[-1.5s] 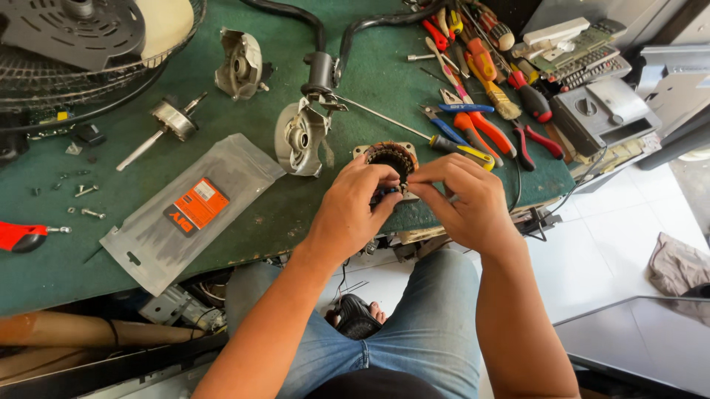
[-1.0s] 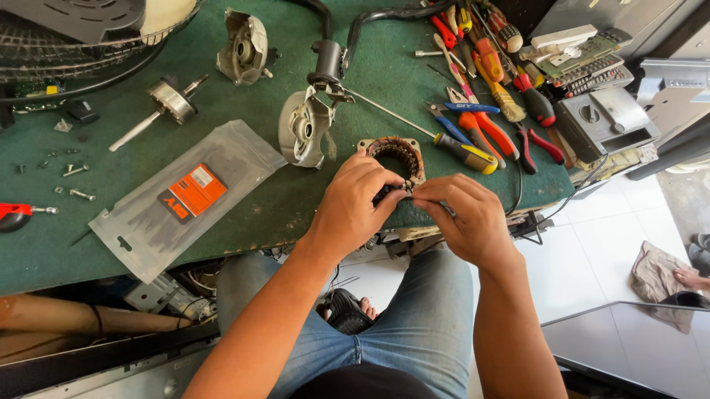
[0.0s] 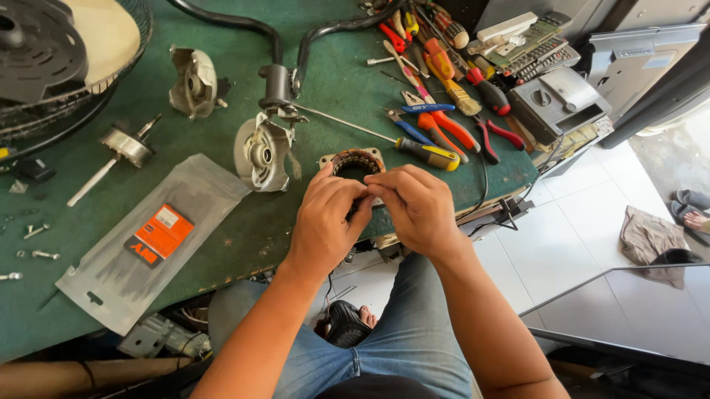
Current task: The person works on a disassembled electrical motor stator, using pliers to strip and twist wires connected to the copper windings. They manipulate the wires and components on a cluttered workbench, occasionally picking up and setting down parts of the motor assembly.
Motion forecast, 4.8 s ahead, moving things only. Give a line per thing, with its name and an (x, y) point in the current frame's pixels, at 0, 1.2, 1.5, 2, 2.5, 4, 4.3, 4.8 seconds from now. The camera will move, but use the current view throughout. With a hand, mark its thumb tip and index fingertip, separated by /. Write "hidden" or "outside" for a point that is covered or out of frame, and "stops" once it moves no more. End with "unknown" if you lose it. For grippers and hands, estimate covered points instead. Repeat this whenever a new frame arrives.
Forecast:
blue-handled wire cutters: (413, 117) (464, 90) (472, 171) (414, 211) (403, 203) (408, 119) stops
black cable tie offcut: hidden hidden hidden hidden hidden (206, 186) (206, 203) (206, 203)
left hand: (374, 194)/(368, 192) (373, 187)/(372, 188) (373, 180)/(378, 178) (373, 177)/(380, 174) (375, 178)/(383, 174) (209, 207)/(206, 197) (199, 210)/(200, 197) (278, 181)/(238, 151)
right hand: (369, 184)/(367, 182) (494, 93)/(468, 107) (488, 168)/(470, 190) (406, 215)/(408, 193) (399, 213)/(399, 195) (390, 163)/(394, 138) (362, 222)/(374, 131) (362, 221)/(371, 128)

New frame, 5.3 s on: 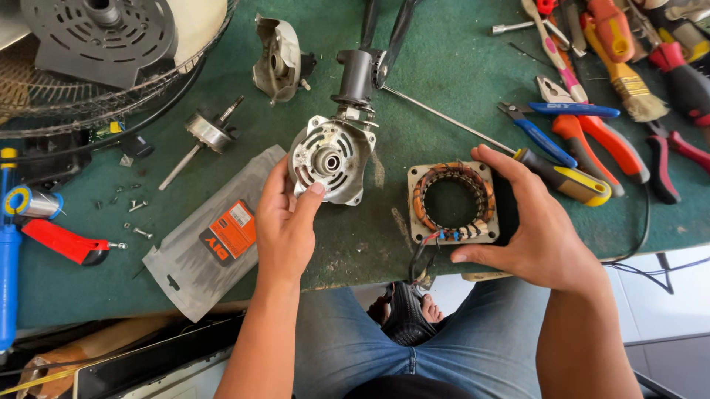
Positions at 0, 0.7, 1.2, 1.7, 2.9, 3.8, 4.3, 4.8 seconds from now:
metal motor end housing on black tube bracket: (331, 161) (330, 162) (334, 162) (301, 163) (301, 163) (294, 159) (303, 165) (310, 163)
left hand: (317, 183)/(305, 148) (319, 185)/(303, 150) (341, 196)/(310, 155) (160, 158)/(173, 149) (182, 158)/(197, 154) (324, 200)/(249, 131) (305, 190)/(237, 140) (299, 191)/(258, 153)
right hand: (456, 260)/(483, 153) (457, 261)/(486, 154) (456, 260)/(482, 154) (456, 261)/(476, 152) (454, 258)/(474, 156) (448, 255)/(474, 147) (449, 261)/(472, 142) (447, 258)/(486, 139)

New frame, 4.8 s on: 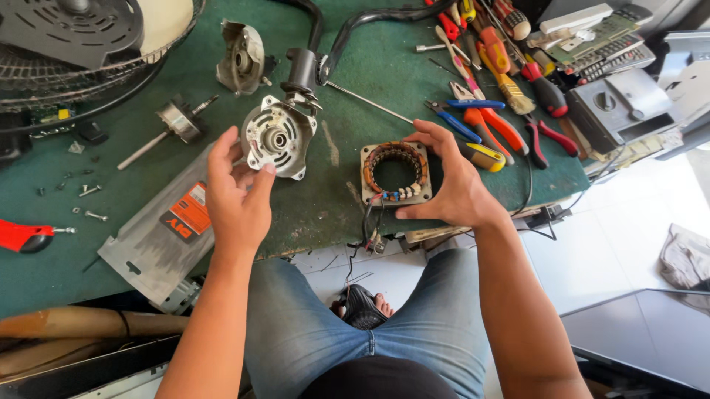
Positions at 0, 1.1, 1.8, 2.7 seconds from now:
motor stator with copper windings: (396, 174) (429, 188) (398, 188) (355, 165)
metal motor end housing on black tube bracket: (277, 139) (298, 154) (290, 157) (302, 168)
left hand: (267, 166)/(229, 130) (303, 190)/(267, 137) (275, 180)/(271, 137) (264, 169)/(287, 154)
right hand: (396, 216)/(419, 118) (415, 244)/(480, 140) (418, 241)/(405, 125) (344, 233)/(363, 108)

